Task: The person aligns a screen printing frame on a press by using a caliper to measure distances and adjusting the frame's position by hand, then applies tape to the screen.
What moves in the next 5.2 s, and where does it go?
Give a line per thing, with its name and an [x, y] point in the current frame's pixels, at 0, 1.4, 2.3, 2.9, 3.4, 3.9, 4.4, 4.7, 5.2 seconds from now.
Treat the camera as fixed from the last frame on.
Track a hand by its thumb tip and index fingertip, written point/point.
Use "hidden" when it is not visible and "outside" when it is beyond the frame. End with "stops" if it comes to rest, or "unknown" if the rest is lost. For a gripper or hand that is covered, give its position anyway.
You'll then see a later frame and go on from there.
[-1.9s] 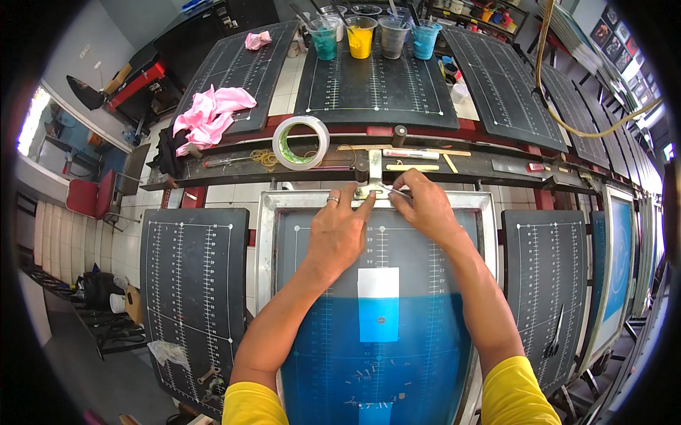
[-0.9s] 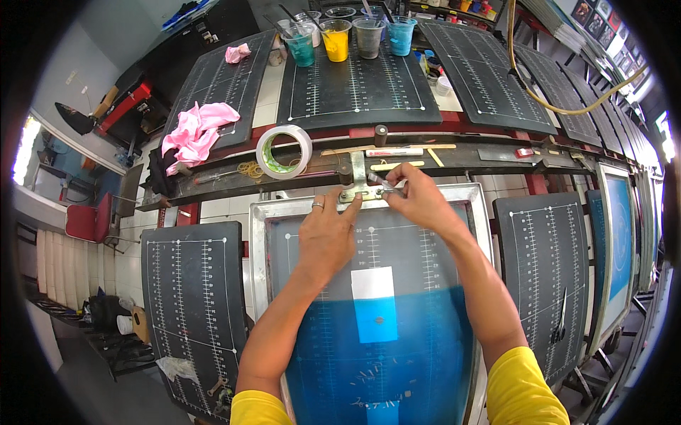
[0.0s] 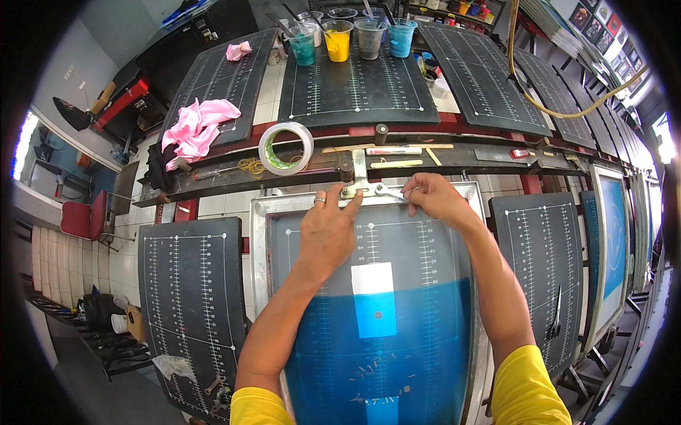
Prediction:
silver combination wrench: [401, 197] [404, 199] [389, 187] [349, 188] [372, 185] [372, 202] [354, 217] [368, 216] [372, 197]
left hand: [347, 217]/[359, 195] [346, 219]/[357, 197] [344, 219]/[357, 197] [340, 216]/[336, 201] [335, 218]/[338, 191] [332, 218]/[342, 191] stops
right hand: [409, 196]/[405, 195] [411, 201]/[415, 200] [382, 196]/[387, 189] [351, 196]/[353, 188] [373, 194]/[375, 188] [379, 203]/[379, 201] [357, 222]/[359, 217] [371, 219]/[370, 214] [378, 196]/[374, 196]

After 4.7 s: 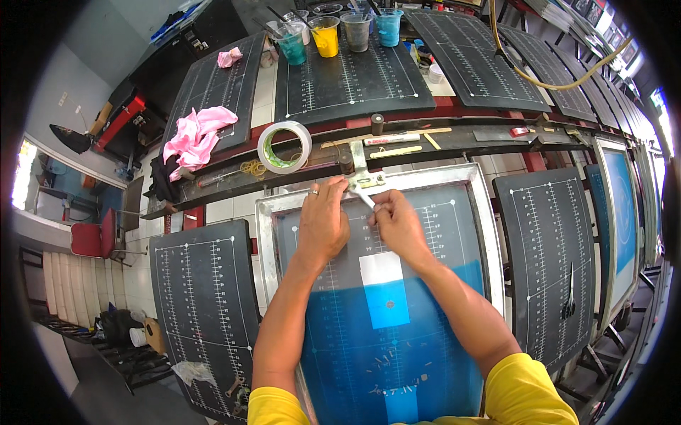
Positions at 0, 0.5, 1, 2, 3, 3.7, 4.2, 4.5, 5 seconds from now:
silver combination wrench: [372, 206] [374, 187] [348, 211] [352, 214] [364, 195] [371, 196] [370, 182] [357, 211] [403, 193]
right hand: [375, 209]/[374, 204] [380, 186]/[377, 186] [352, 216]/[354, 208] [356, 217]/[357, 208] [369, 198]/[368, 196] [379, 197]/[375, 195] [378, 179]/[373, 180] [361, 211]/[361, 205] [410, 197]/[405, 191]

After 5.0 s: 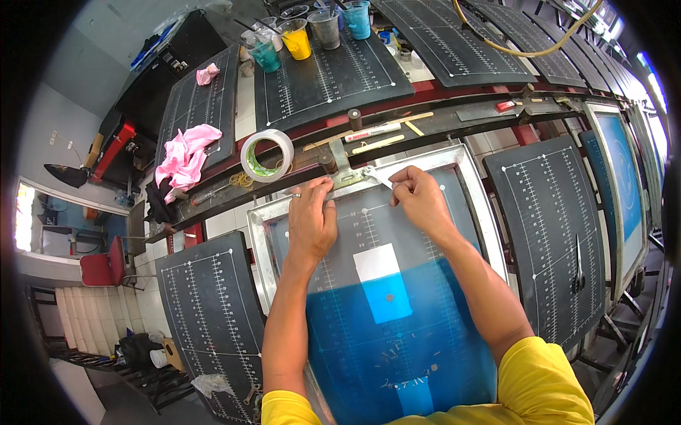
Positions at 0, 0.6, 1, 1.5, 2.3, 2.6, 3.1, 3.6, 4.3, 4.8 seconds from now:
silver combination wrench: [390, 185] [392, 156] [363, 167] [357, 167] [359, 162] [362, 160] [384, 166] [359, 189] [350, 214] [358, 184]
right hand: [398, 187]/[393, 182] [390, 166]/[392, 166] [365, 177]/[368, 164] [356, 179]/[365, 163] [360, 173]/[370, 167] [358, 171]/[370, 166] [383, 171]/[382, 170] [367, 188]/[366, 201] [350, 208]/[345, 218] [361, 182]/[365, 194]

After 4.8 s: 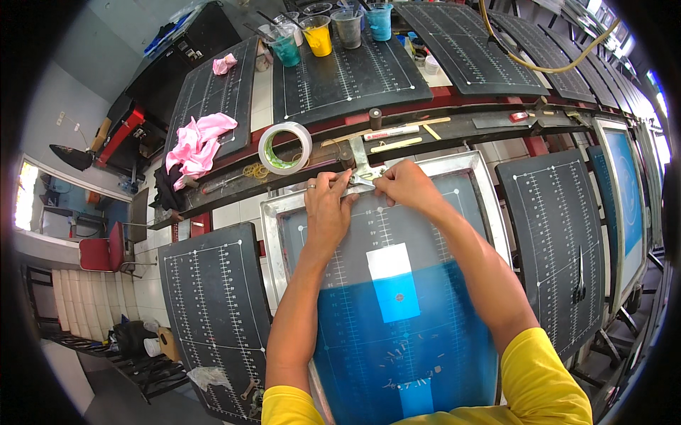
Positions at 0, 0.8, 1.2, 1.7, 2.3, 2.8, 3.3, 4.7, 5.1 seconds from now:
silver combination wrench: [373, 184] [407, 180] [406, 183] [376, 203] [373, 187] [373, 171] [355, 204] [355, 175] [344, 174]
left hand: [354, 197]/[350, 173] [356, 196]/[349, 173] [357, 196]/[349, 173] [357, 196]/[348, 174] [352, 197]/[348, 173] [352, 197]/[349, 173] [350, 197]/[347, 174] [346, 197]/[345, 176] [340, 199]/[341, 178]
right hand: [376, 182]/[379, 194] [413, 187]/[406, 194] [414, 183]/[409, 195] [376, 196]/[372, 210] [380, 185]/[382, 196] [378, 165]/[386, 173] [359, 210]/[354, 213] [358, 186]/[366, 178] [349, 184]/[358, 177]

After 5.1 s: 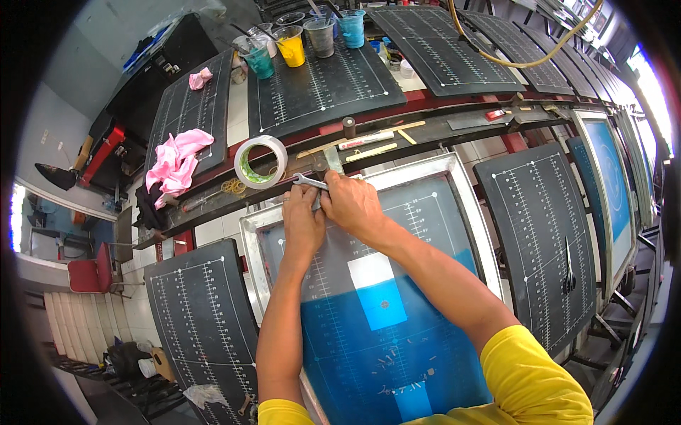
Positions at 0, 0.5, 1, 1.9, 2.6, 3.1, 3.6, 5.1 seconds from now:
silver combination wrench: [320, 185] [324, 184] [324, 185] [323, 185] [325, 184] [386, 186] [384, 184] [350, 187]
right hand: [326, 194]/[334, 187] [329, 194]/[336, 185] [328, 193]/[338, 187] [329, 193]/[337, 186] [329, 193]/[336, 185] [392, 189]/[398, 186] [390, 183]/[397, 182] [356, 182]/[360, 186]

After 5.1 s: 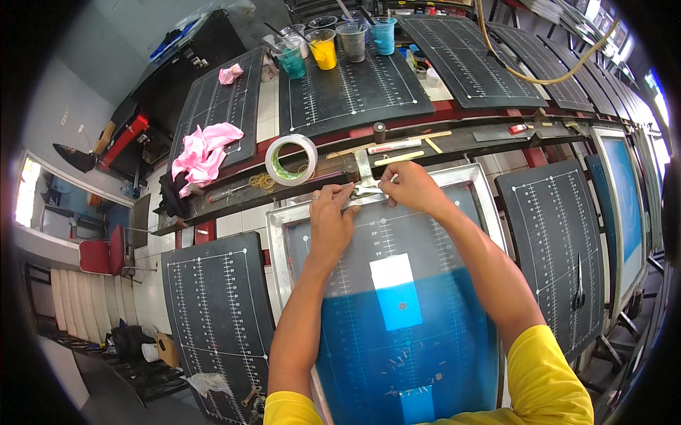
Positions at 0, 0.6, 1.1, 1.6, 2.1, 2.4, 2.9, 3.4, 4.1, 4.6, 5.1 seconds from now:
silver combination wrench: [378, 190] [372, 192] [388, 205] [407, 194] [387, 212] [379, 207] [378, 198] [366, 215] [379, 190] [371, 210] [410, 201]
right hand: [384, 186]/[388, 190] [379, 190]/[384, 191] [394, 208]/[395, 203] [414, 195]/[413, 195] [386, 216]/[384, 210] [383, 205]/[382, 206] [382, 197]/[381, 194] [368, 219]/[369, 212] [382, 186]/[382, 186] [372, 210]/[371, 205] [417, 204]/[412, 197]

